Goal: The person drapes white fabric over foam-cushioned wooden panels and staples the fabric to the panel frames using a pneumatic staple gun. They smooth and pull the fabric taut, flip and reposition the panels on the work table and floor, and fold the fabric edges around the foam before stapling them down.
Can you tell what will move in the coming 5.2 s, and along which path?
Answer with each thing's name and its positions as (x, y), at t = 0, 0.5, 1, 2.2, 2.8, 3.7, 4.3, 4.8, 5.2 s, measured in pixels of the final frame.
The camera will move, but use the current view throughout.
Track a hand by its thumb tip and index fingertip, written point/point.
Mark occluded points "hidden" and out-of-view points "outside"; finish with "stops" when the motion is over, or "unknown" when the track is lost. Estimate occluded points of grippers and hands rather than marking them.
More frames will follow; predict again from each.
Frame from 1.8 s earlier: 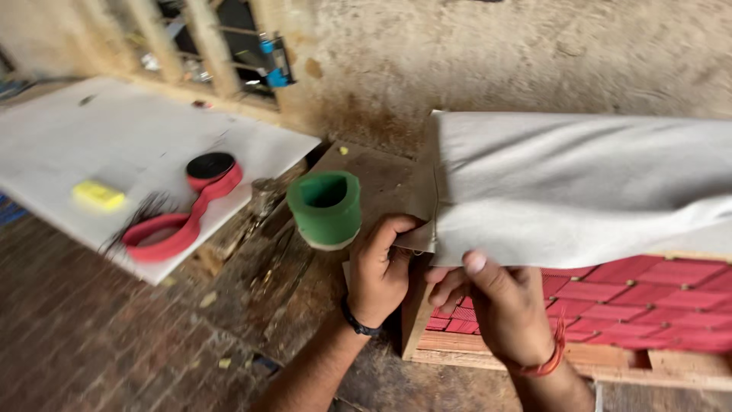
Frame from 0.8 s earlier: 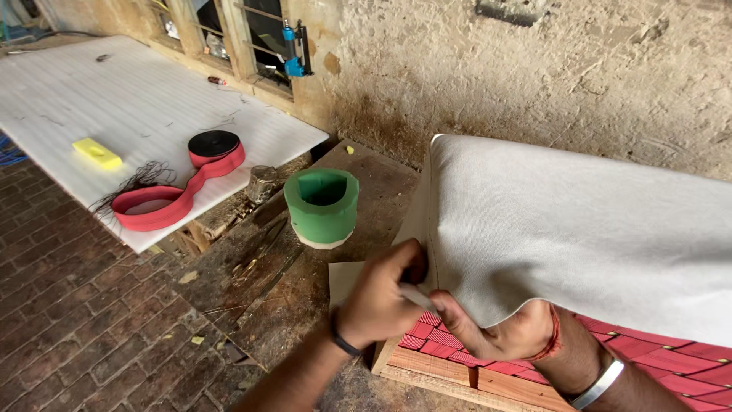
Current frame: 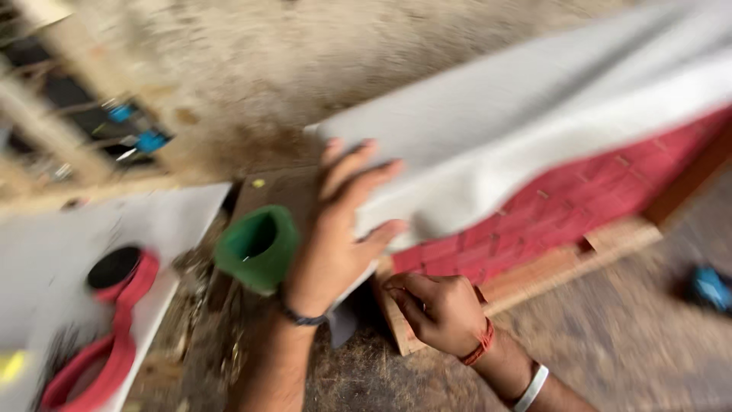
wooden cushion panel with red webbing and white fabric cover: (526, 189) (480, 164) (458, 153) (488, 149) (503, 147) (543, 158) (519, 148) (570, 139) (572, 115)
blue and black pneumatic staple gun with air hose: (711, 288) (711, 288) (689, 281) (439, 234) (443, 240) (596, 318) outside outside outside
right hand: (396, 281)/(395, 278) (647, 298)/(645, 282) (672, 295)/(686, 263) (411, 252)/(413, 238) (418, 261)/(416, 239) (618, 366)/(607, 284) outside outside outside

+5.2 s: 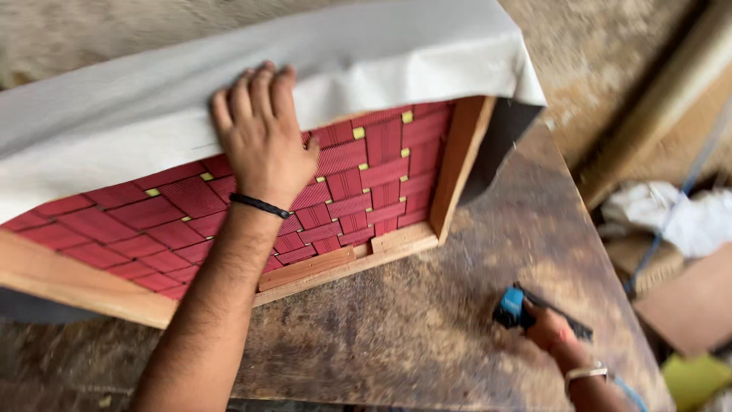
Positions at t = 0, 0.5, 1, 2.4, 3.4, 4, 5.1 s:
wooden cushion panel with red webbing and white fabric cover: (292, 154) (258, 179) (309, 344) (285, 277) stops
left hand: (311, 134)/(282, 67) (317, 183)/(281, 123) outside (353, 319)/(347, 282) (223, 202)/(215, 182) (220, 184)/(220, 180) (383, 250)/(398, 232)
right hand: (519, 328)/(513, 286) (561, 166)/(555, 162) (547, 209)/(545, 180) (393, 248)/(409, 219) (230, 269)/(230, 233) (214, 193)/(238, 178) (366, 241)/(377, 221)

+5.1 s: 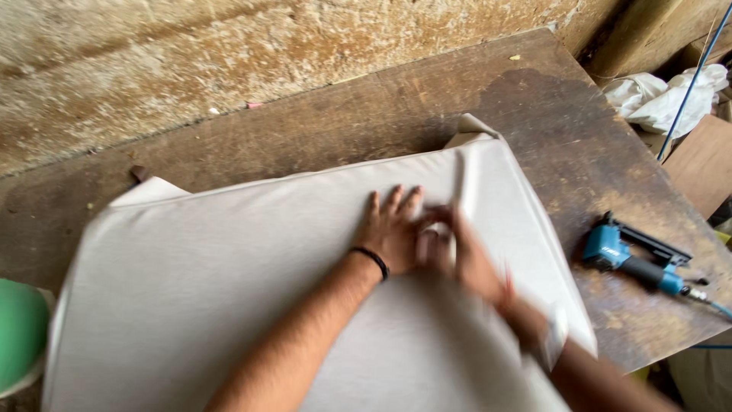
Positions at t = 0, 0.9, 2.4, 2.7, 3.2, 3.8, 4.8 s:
left hand: (437, 237)/(443, 208) (448, 194)/(442, 164) (161, 280)/(137, 247) (176, 227)/(161, 199) (171, 205)/(162, 194) (389, 259)/(357, 219) (492, 394)/(462, 348)
right hand: (428, 238)/(425, 205) (447, 155)/(467, 136) (193, 286)/(199, 234) (168, 234)/(189, 190) (211, 271)/(215, 230) (424, 185)/(442, 150) (492, 353)/(503, 294)

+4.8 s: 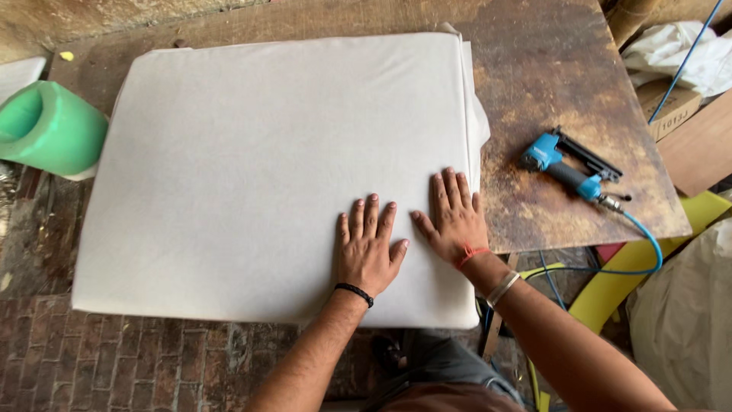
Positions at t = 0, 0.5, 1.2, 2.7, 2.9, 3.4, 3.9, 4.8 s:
wooden cushion panel with red webbing and white fabric cover: (284, 177) (284, 177) (309, 183) outside outside outside outside outside
left hand: (404, 242)/(388, 203) (392, 268)/(374, 232) (334, 326)/(337, 312) outside outside outside outside (146, 391)/(98, 381)
right hand: (413, 212)/(438, 173) (401, 236)/(404, 190) (376, 55)/(389, 39) outside outside outside/(21, 332) (37, 342)/(45, 358) (196, 281)/(201, 264)

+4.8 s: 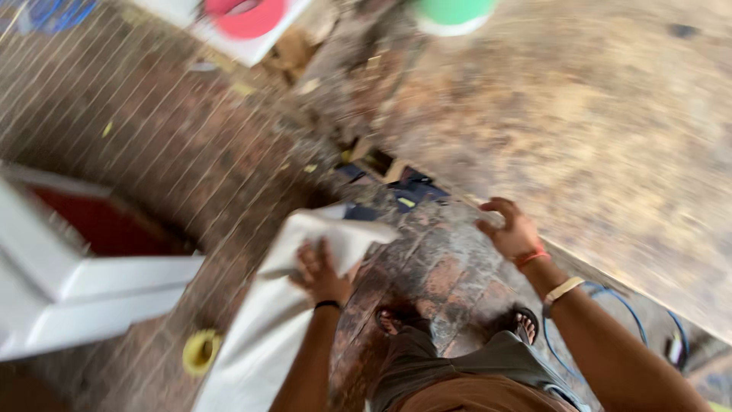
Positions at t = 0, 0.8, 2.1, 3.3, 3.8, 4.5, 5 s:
wooden cushion panel with red webbing and white fabric cover: (274, 326) (391, 302) (283, 297) (251, 309) (240, 299) (273, 304) (255, 297)
blue and black pneumatic staple gun with air hose: hidden outside (492, 136) stops
left hand: (348, 272)/(320, 236) (502, 268)/(493, 239) (331, 283)/(297, 240) (304, 264)/(304, 261) (304, 243)/(302, 248) (229, 302)/(232, 307) (323, 222)/(311, 199)
right hand: (475, 222)/(481, 205) outside (364, 234)/(332, 224) (340, 226)/(307, 227) (318, 215)/(318, 215) (340, 222)/(335, 226) (333, 225)/(332, 223)

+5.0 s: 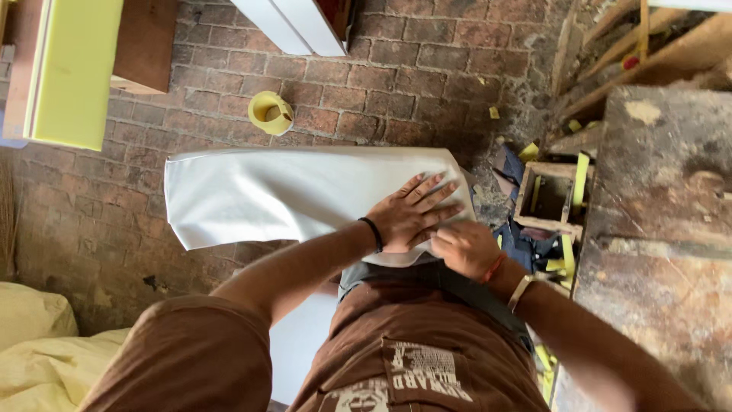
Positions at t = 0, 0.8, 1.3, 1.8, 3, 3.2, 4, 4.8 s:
wooden cushion panel with red webbing and white fabric cover: (320, 200) (319, 195) (309, 201) (348, 226) (338, 199) (337, 194) (299, 201) (320, 168)
left hand: (439, 238)/(461, 208) (440, 247)/(451, 243) (443, 248)/(451, 239) (448, 271)/(455, 266) (413, 233)/(447, 209) (407, 240)/(439, 205) (380, 230)/(382, 219) (400, 196)/(403, 194)
right hand: (440, 244)/(443, 244) outside outside (448, 275)/(445, 260) (442, 273)/(461, 242) (469, 235)/(453, 220) (436, 254)/(430, 217) (452, 193)/(446, 186)

